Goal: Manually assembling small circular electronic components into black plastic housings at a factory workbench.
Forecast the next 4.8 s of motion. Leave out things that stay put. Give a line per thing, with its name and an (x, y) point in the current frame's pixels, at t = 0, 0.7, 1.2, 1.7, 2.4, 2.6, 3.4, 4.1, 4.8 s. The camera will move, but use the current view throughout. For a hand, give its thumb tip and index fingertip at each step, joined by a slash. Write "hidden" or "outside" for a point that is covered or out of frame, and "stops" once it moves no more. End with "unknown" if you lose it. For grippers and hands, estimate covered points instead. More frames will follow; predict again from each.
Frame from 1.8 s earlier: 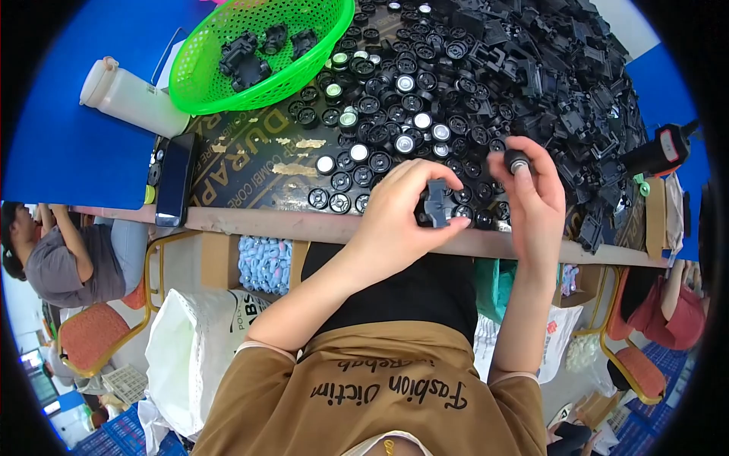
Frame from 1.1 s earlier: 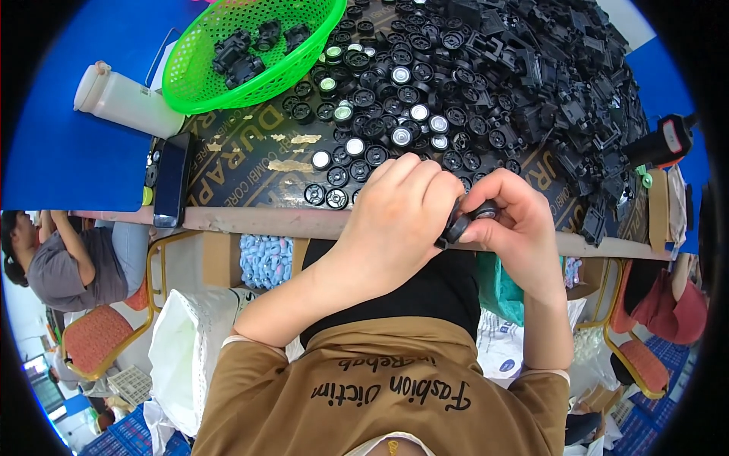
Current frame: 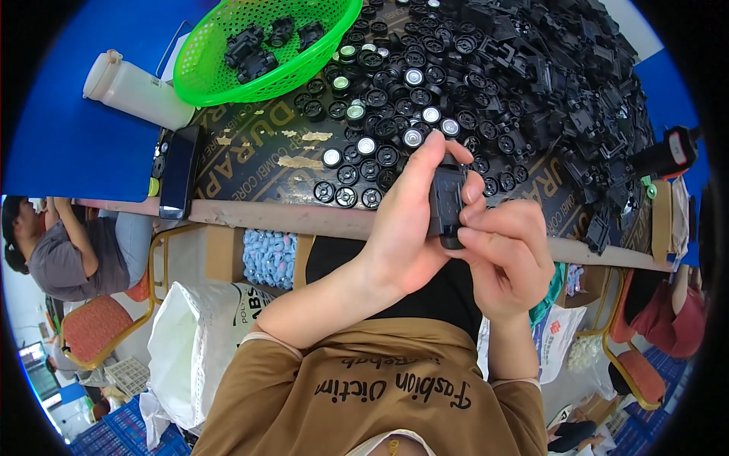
black plastic housing: hidden hidden hidden (429, 187) (438, 201) (441, 196) (447, 209) (451, 209) (469, 224)
round black and silver component: hidden hidden hidden hidden hidden (510, 132) (471, 219) (451, 233) (474, 231)
round black and silver component: hidden hidden hidden hidden hidden hidden (508, 209) (500, 222) (520, 203)
left hand: (424, 133)/(460, 156) (417, 164)/(436, 158) outside (460, 206)/(451, 163) (470, 226)/(455, 189) (472, 223)/(458, 188) (461, 225)/(462, 178) (454, 226)/(454, 181) (456, 227)/(461, 197)
right hand: (456, 244)/(467, 232) (449, 222)/(471, 197) (577, 128)/(576, 92) (472, 211)/(475, 196) (516, 124)/(500, 114) (510, 130)/(501, 120) (475, 221)/(473, 201) (460, 232)/(465, 212) (487, 225)/(491, 204)

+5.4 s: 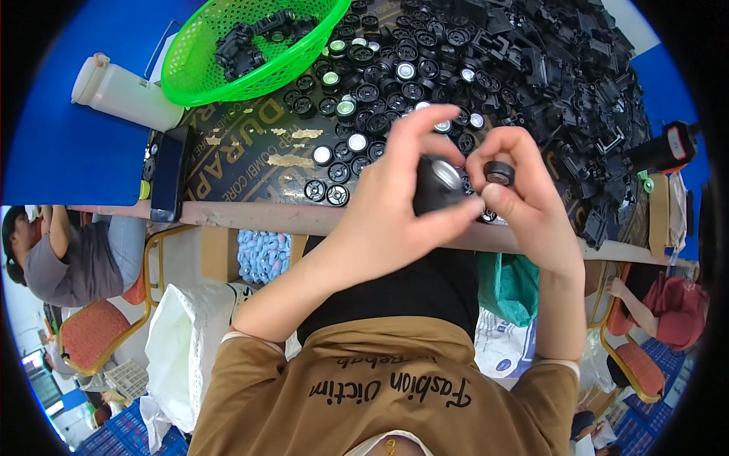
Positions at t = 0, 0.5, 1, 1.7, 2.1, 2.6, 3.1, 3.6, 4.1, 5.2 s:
black plastic housing: (434, 188) (428, 166) (433, 195) outside (271, 25) stops
black plastic housing: hidden hidden hidden hidden (569, 107) (391, 186) (412, 194) (446, 217) (455, 231) (430, 162)
round black and silver component: (444, 174) (428, 136) (433, 152) hidden hidden hidden hidden hidden hidden hidden
round black and silver component: (498, 173) (441, 217) (434, 231) hidden hidden hidden hidden hidden hidden hidden
round black and silver component: hidden hidden hidden hidden hidden hidden (537, 180) (509, 167) (477, 235) (443, 130)
left hand: (466, 203)/(454, 112) (383, 107)/(442, 124) (397, 129)/(437, 134) outside (437, 162)/(447, 145) (427, 180)/(434, 168) (449, 221)/(439, 193) (462, 221)/(453, 195) (463, 234)/(464, 208) (419, 116)/(456, 123)
right hand: (479, 187)/(483, 153) (431, 231)/(451, 214) (427, 235)/(445, 191) (572, 128)/(566, 104) (583, 113)/(583, 101) (532, 192)/(529, 181) (532, 181)/(532, 170) (515, 174)/(510, 155) (478, 238)/(483, 214) (483, 219)/(506, 186)

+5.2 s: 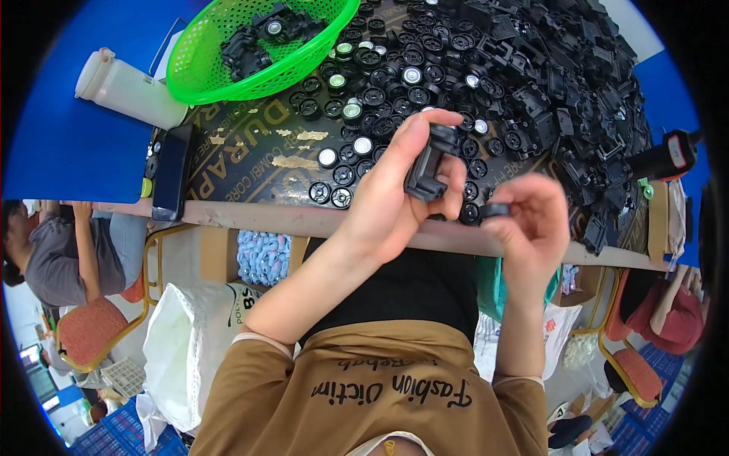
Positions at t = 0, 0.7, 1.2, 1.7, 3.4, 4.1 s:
black plastic housing: (431, 165) (440, 182) (441, 192) (403, 101) (272, 15) (272, 15)
black plastic housing: hidden hidden hidden hidden (447, 221) (449, 205)
round black and silver component: (444, 135) (431, 141) (431, 150) hidden hidden hidden
round black and silver component: (494, 211) (443, 231) (444, 233) hidden hidden hidden
round black and silver component: hidden hidden hidden hidden (487, 141) (502, 175)
left hand: (421, 120)/(457, 127) (381, 133)/(444, 128) (378, 151)/(439, 133) (395, 113)/(412, 80) (468, 241)/(450, 213) (467, 220)/(445, 195)
right hand: (483, 222)/(506, 190) (445, 235)/(462, 230) (449, 223)/(476, 205) (481, 182)/(494, 144) (493, 153)/(494, 140) (522, 171)/(500, 154)

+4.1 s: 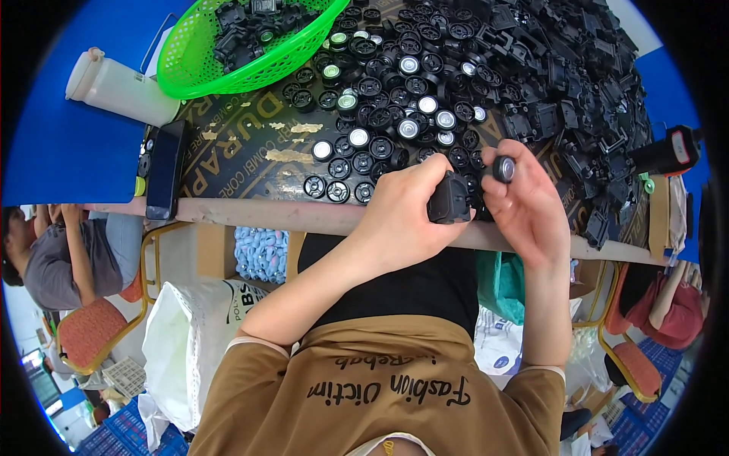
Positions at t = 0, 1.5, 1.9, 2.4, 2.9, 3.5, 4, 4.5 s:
black plastic housing: (449, 199) (427, 164) (439, 189) (439, 194) (435, 202) (219, 24) hidden hidden
black plastic housing: hidden hidden hidden hidden hidden hidden (445, 176) (412, 170)
round black and silver component: (503, 169) (435, 135) (441, 156) (436, 158) (432, 165) (218, 14) hidden hidden
round black and silver component: hidden (471, 235) (440, 230) (439, 232) (439, 242) hidden hidden hidden
left hand: (467, 215)/(444, 189) (385, 109)/(445, 129) (400, 118)/(451, 144) (390, 122)/(448, 152) (385, 143)/(440, 152) outside (466, 183)/(469, 155) (451, 197)/(438, 164)
right hand: (524, 164)/(501, 147) (462, 236)/(479, 220) (445, 236)/(450, 227) (446, 237)/(450, 235) (451, 227)/(467, 207) (524, 158)/(524, 143) (468, 213)/(469, 200) (521, 207)/(515, 185)

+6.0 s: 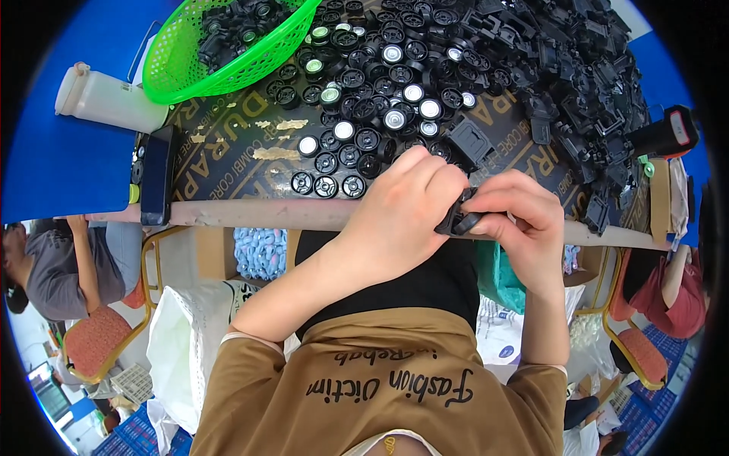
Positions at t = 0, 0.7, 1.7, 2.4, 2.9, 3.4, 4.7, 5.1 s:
black plastic housing: (451, 215) (464, 228) (423, 147) (448, 182) (437, 195) hidden hidden hidden
black plastic housing: (469, 142) (469, 142) (469, 142) (469, 142) (469, 142) (468, 140) (419, 195) (427, 194)
round black and silver component: (466, 223) (468, 227) (420, 115) (444, 132) (426, 150) hidden hidden hidden
round black and silver component: hidden hidden (488, 207) (449, 227) (442, 232) hidden hidden hidden
round black and silver component: hidden hidden hidden hidden hidden hidden (459, 174) (488, 194)
left hand: (453, 214)/(456, 191) (443, 230)/(451, 205) (390, 97)/(435, 103) (398, 111)/(451, 120) (402, 150)/(427, 129) outside (447, 202)/(433, 177) (452, 199)/(438, 164)
right hand: (473, 225)/(475, 191) (469, 220)/(466, 189) (480, 212)/(479, 183) (453, 222)/(461, 220) (431, 227)/(447, 194) (474, 162)/(492, 133) (486, 183)/(477, 166) (481, 202)/(479, 178)

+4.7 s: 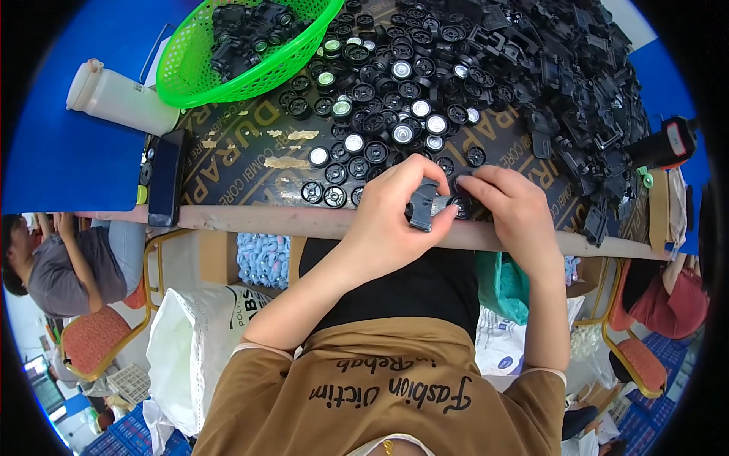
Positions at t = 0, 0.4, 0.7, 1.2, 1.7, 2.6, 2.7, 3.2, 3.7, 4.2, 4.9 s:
black plastic housing: (425, 205) (432, 204) (448, 228) (464, 233) (415, 168) (440, 214) (442, 221) hidden hidden hidden hidden
black plastic housing: hidden hidden hidden hidden hidden hidden hidden (542, 122) (471, 260) (397, 210) (400, 197)
round black and silver component: (462, 186) (491, 206) (464, 226) (465, 236) (426, 156) (412, 171) (412, 174) hidden hidden hidden hidden
round black and silver component: hidden hidden (489, 215) (485, 216) (516, 195) (451, 235) (450, 241) hidden hidden hidden hidden
round black and silver component: (476, 156) (476, 156) (476, 156) (476, 156) (476, 156) (476, 156) (476, 156) (476, 156) (476, 156) (477, 156) (456, 207)
left hand: (451, 213)/(439, 189) (457, 210)/(444, 176) (456, 231)/(450, 200) (453, 228)/(456, 208) (458, 180)/(454, 127) (437, 158)/(443, 163) (435, 165)/(441, 168) outside (466, 283)/(510, 189) (431, 253)/(426, 196) (420, 212)/(433, 164)
right hand: (488, 195)/(480, 179) (483, 213)/(483, 190) (460, 240)/(472, 208) (458, 235)/(475, 210) (501, 203)/(499, 175) (442, 232)/(461, 200) (442, 236)/(458, 204) (542, 133)/(547, 118) (503, 253)/(501, 232) (488, 162)/(488, 142) (457, 215)/(461, 200)

